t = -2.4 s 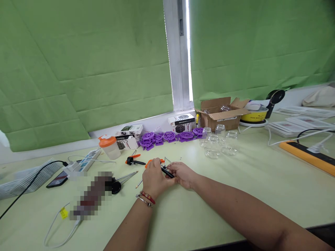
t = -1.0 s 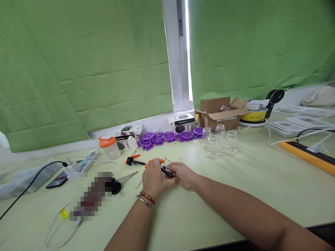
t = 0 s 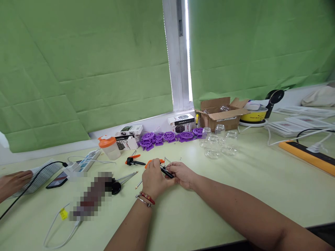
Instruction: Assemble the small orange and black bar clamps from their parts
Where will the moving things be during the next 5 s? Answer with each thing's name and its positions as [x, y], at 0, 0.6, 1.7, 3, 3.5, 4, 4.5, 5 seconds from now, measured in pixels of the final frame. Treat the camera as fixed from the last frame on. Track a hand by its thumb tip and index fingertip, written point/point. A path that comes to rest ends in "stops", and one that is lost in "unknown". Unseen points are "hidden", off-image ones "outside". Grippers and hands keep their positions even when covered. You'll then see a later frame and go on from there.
black and orange clamp assembly: [166, 171] [166, 171] [157, 161] [139, 151] [145, 153] [147, 154] [135, 158] [135, 158]
left hand: [173, 177]/[162, 165] [173, 177]/[161, 165] [167, 171]/[151, 152] [140, 152]/[135, 151] [139, 156]/[137, 157] [141, 157]/[138, 157] [127, 170]/[121, 169] [118, 187]/[118, 184]
right hand: [167, 169]/[168, 168] [169, 170]/[168, 168] [165, 166]/[166, 170] [169, 164]/[169, 162] [173, 159]/[173, 159] [174, 159]/[173, 159] [174, 161]/[173, 160] [174, 163]/[173, 162]

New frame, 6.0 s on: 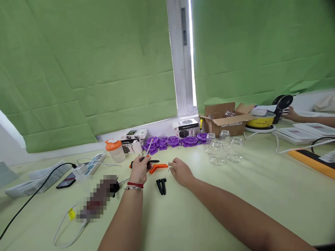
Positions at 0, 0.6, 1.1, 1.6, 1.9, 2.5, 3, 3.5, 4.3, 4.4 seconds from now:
black clamp head with metal rod: [144, 161] [144, 165] [142, 163] [160, 167] [161, 166] [163, 167] [161, 167] [162, 166] stops
orange bent lever: [159, 166] [158, 167] [157, 165] [181, 154] [179, 158] [179, 159] [178, 162] stops
left hand: [151, 157]/[147, 159] [141, 161]/[143, 161] [141, 157]/[141, 159] [161, 161]/[162, 163] [160, 161]/[162, 166] [164, 163]/[164, 166] [167, 167]/[163, 162] [168, 168]/[165, 161] [170, 170]/[167, 162] [170, 170]/[167, 162]
right hand: [171, 168]/[169, 166] [164, 168]/[165, 168] [166, 166]/[167, 166] [186, 162]/[193, 161] [186, 165]/[191, 165] [186, 167]/[191, 167] [184, 173]/[183, 167] [185, 174]/[183, 168] stops

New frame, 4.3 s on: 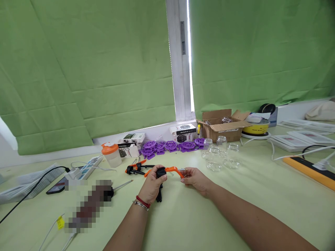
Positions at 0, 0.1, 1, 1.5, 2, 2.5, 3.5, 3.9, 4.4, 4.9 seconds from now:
black clamp head with metal rod: [161, 172] [161, 172] [163, 174] [164, 175] [165, 175] [166, 177] stops
left hand: [167, 175]/[164, 167] [167, 176]/[164, 167] [170, 177]/[166, 169] [171, 178]/[167, 170] [171, 178]/[167, 170] [173, 179]/[169, 170] [175, 181]/[170, 172] [175, 182]/[171, 171] [175, 182]/[170, 169] [172, 176]/[171, 169]

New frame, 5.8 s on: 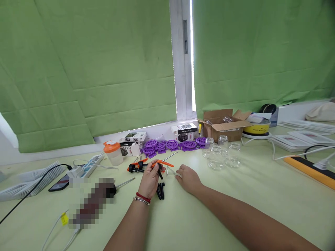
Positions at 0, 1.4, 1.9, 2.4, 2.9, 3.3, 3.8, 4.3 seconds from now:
black clamp head with metal rod: [159, 167] [170, 174] [174, 178] [174, 179] [175, 181] [176, 181] [176, 182] [174, 178]
orange bent lever: [161, 162] [174, 172] [179, 175] [180, 176] [181, 178] stops
thin metal pin: [171, 171] [185, 151] [177, 166] [176, 168] [175, 171] stops
left hand: [157, 164]/[158, 161] [171, 173]/[173, 168] [178, 178]/[178, 172] [179, 179]/[180, 173] [181, 182]/[182, 176] [182, 182]/[182, 177] [182, 183]/[182, 179] [179, 178]/[180, 177]
right hand: [177, 176]/[177, 177] [189, 151]/[189, 153] [181, 161]/[182, 164] [179, 163]/[180, 166] [178, 165]/[178, 168] [178, 165]/[177, 168] [178, 165]/[177, 169] [175, 171]/[176, 176]

